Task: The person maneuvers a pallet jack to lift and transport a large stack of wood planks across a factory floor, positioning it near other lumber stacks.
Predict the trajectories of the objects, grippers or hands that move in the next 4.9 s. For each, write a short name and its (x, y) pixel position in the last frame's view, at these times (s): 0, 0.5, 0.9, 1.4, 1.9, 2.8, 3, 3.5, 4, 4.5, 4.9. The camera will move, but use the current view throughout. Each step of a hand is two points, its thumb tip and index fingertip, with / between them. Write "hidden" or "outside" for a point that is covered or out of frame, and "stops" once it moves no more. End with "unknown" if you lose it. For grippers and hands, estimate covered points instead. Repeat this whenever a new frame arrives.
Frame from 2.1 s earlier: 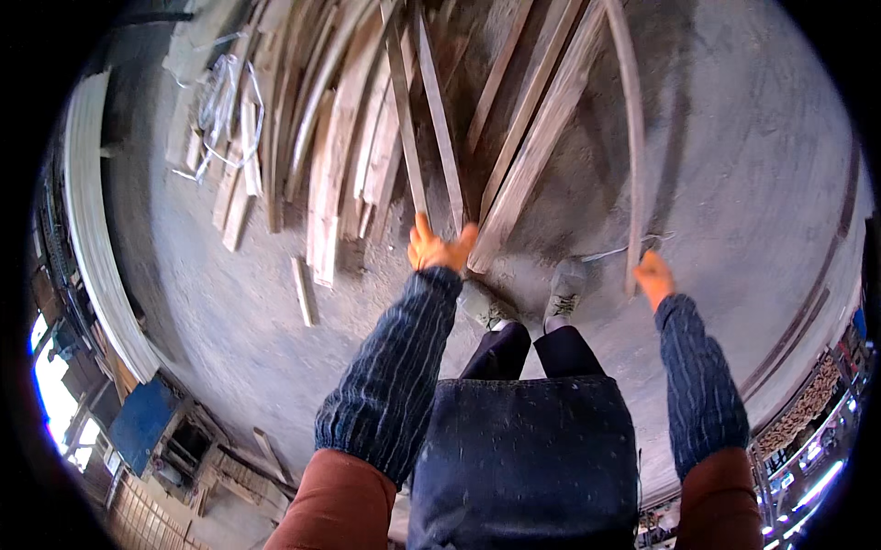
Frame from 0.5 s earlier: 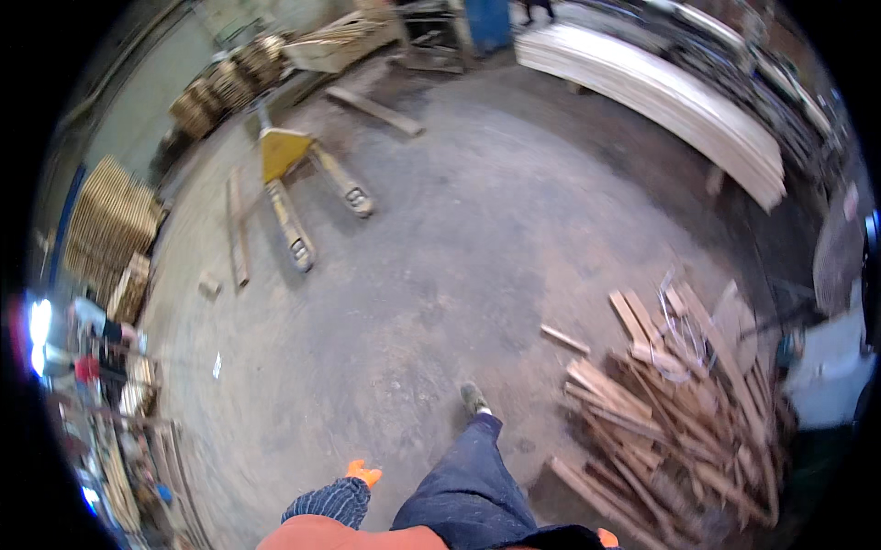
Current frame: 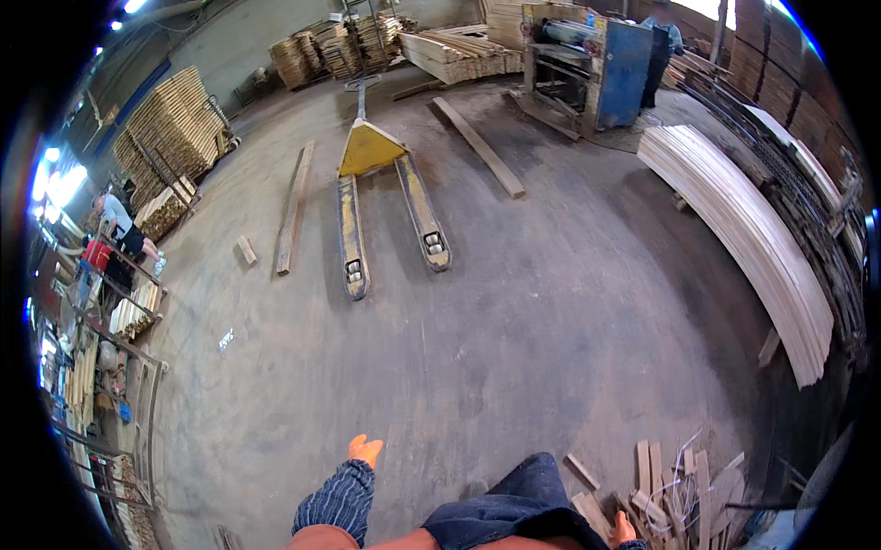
yellow pallet jack: (370, 154) (370, 154) (370, 154) (370, 154) (370, 154) (370, 154) (370, 154) (366, 129) (359, 84) (358, 50) (350, 46)
left hand: (378, 441)/(365, 438) (420, 393)/(412, 403) (408, 269)/(409, 272) (437, 171)/(436, 173) (403, 141)/(403, 143) (402, 125)/(404, 129) (373, 105)/(372, 112) (398, 87)/(403, 92) (370, 69)/(367, 75) (356, 44)/(350, 42) (352, 42)/(350, 37)
right hand: (610, 525)/(616, 512) (640, 286)/(646, 290) (566, 211)/(568, 216) (559, 142)/(557, 141) (475, 101)/(477, 105) (395, 74)/(396, 77) (379, 78)/(380, 81) (371, 90)/(372, 93) (358, 63)/(360, 65) (336, 52)/(338, 55) (317, 48)/(313, 47)

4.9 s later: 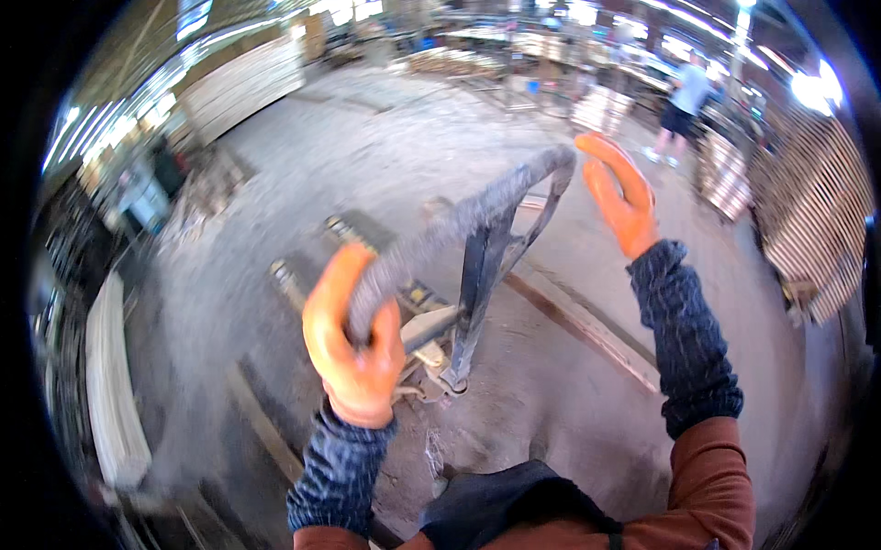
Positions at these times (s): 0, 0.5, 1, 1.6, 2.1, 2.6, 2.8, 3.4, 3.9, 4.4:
yellow pallet jack: (440, 337) (426, 301) (402, 277) (327, 265) (284, 233) (277, 206) (282, 203) (285, 206) (285, 206) (282, 174)
left hand: (374, 297)/(352, 264) (290, 271)/(262, 250) (258, 223)/(241, 206) (270, 179)/(258, 166) (224, 167)/(218, 158) (219, 157)/(213, 146) (237, 145)/(233, 137) (258, 143)/(254, 133) (273, 146)/(270, 135) (268, 131)/(265, 122)
right hand: (593, 169)/(590, 145) (455, 106)/(453, 127) (395, 78)/(391, 95) (358, 84)/(351, 95) (305, 90)/(307, 102) (298, 90)/(303, 95) (316, 93)/(323, 95) (336, 98)/(340, 98) (351, 103)/(355, 106) (326, 92)/(332, 95)

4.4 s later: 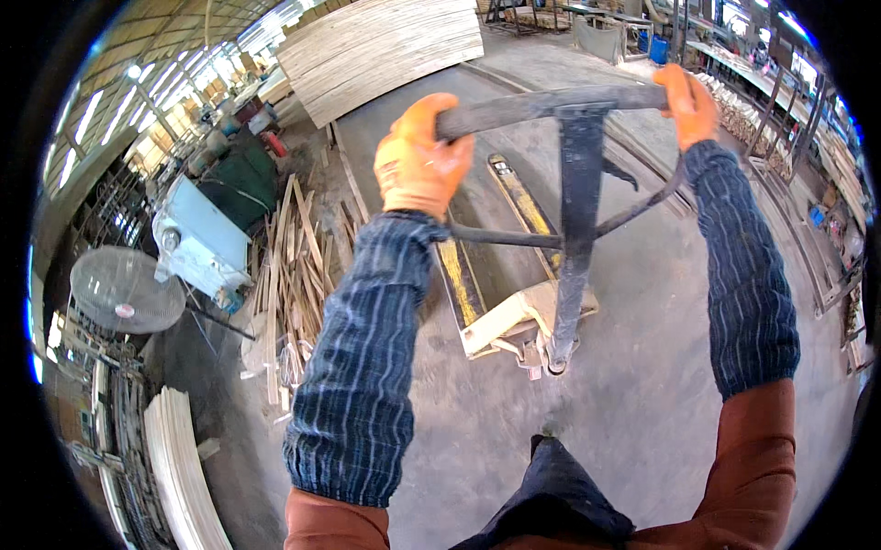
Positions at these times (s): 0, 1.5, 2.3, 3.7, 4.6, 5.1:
yellow pallet jack: (534, 313) (459, 112) (447, 74) (427, 45) (421, 38) (419, 45)
left hand: (463, 140)/(449, 107) (355, 66)/(348, 57) (411, 26)/(407, 20) (390, 15)/(383, 13) (378, 12)/(374, 11) (380, 12)/(376, 12)
right hand: (672, 71)/(659, 77) (469, 10)/(475, 17) outside/(503, 4) outside outside unknown

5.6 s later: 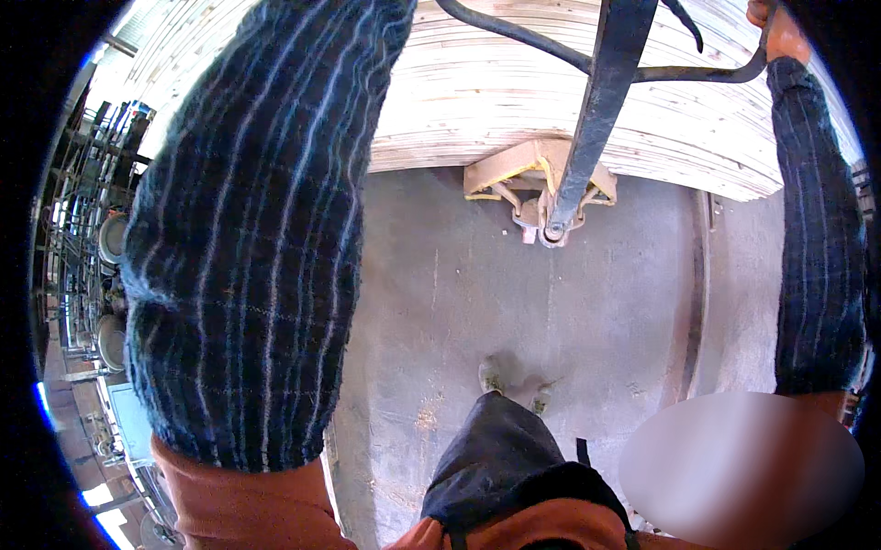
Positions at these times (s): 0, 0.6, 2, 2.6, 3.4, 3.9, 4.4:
yellow pallet jack: (544, 179) (576, 396) (514, 334) (520, 343) (517, 379) (538, 423) (535, 340)
left hand: outside (433, 507)/(428, 513) (400, 515)/(353, 499) (410, 506)/(375, 490) (400, 543)/(373, 527) (445, 527)/(445, 518) (485, 511)/(489, 489)

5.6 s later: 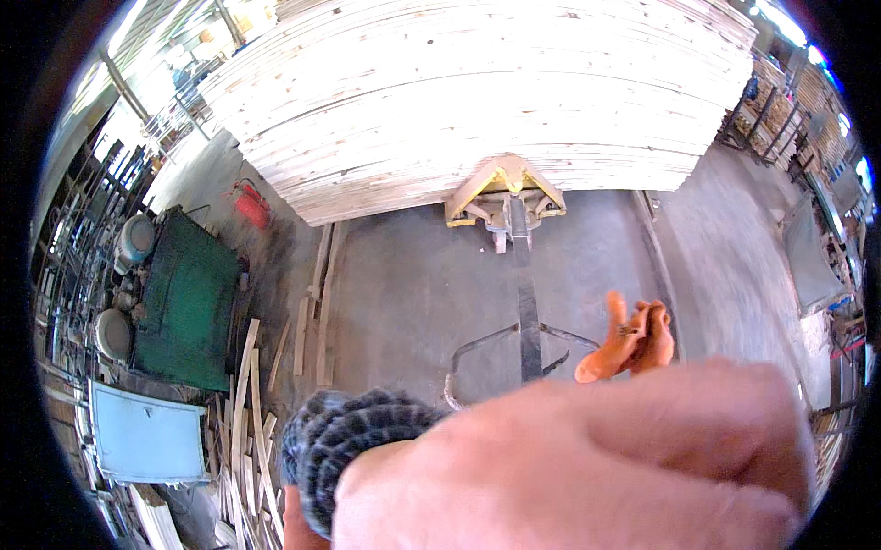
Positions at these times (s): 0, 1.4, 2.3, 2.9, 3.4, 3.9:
right hand: (662, 305)/(645, 304) (649, 284)/(628, 287) (647, 295)/(628, 294) (610, 285)/(602, 276) (626, 295)/(610, 289) (561, 326)/(558, 326)

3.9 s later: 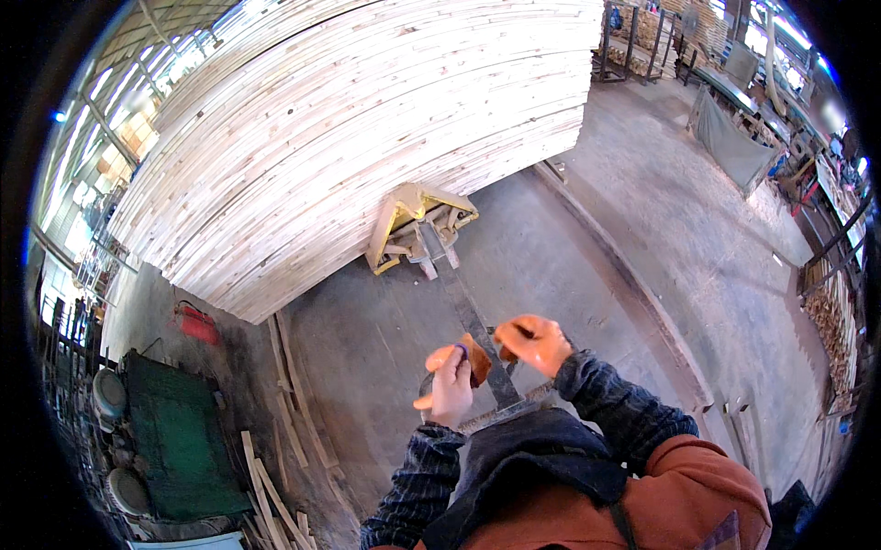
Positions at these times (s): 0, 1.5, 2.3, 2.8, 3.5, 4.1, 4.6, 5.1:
left hand: (464, 362)/(460, 346) (406, 351)/(393, 330) (384, 354)/(397, 338) (486, 433)/(471, 417) (458, 403)/(441, 399) (484, 436)/(475, 425) (481, 449)/(471, 444) (467, 443)/(458, 436)
right hand: (504, 331)/(504, 331) (442, 414)/(457, 405) (447, 444)/(466, 434) (556, 401)/(541, 381) (541, 362)/(539, 352) (546, 405)/(548, 394) stops

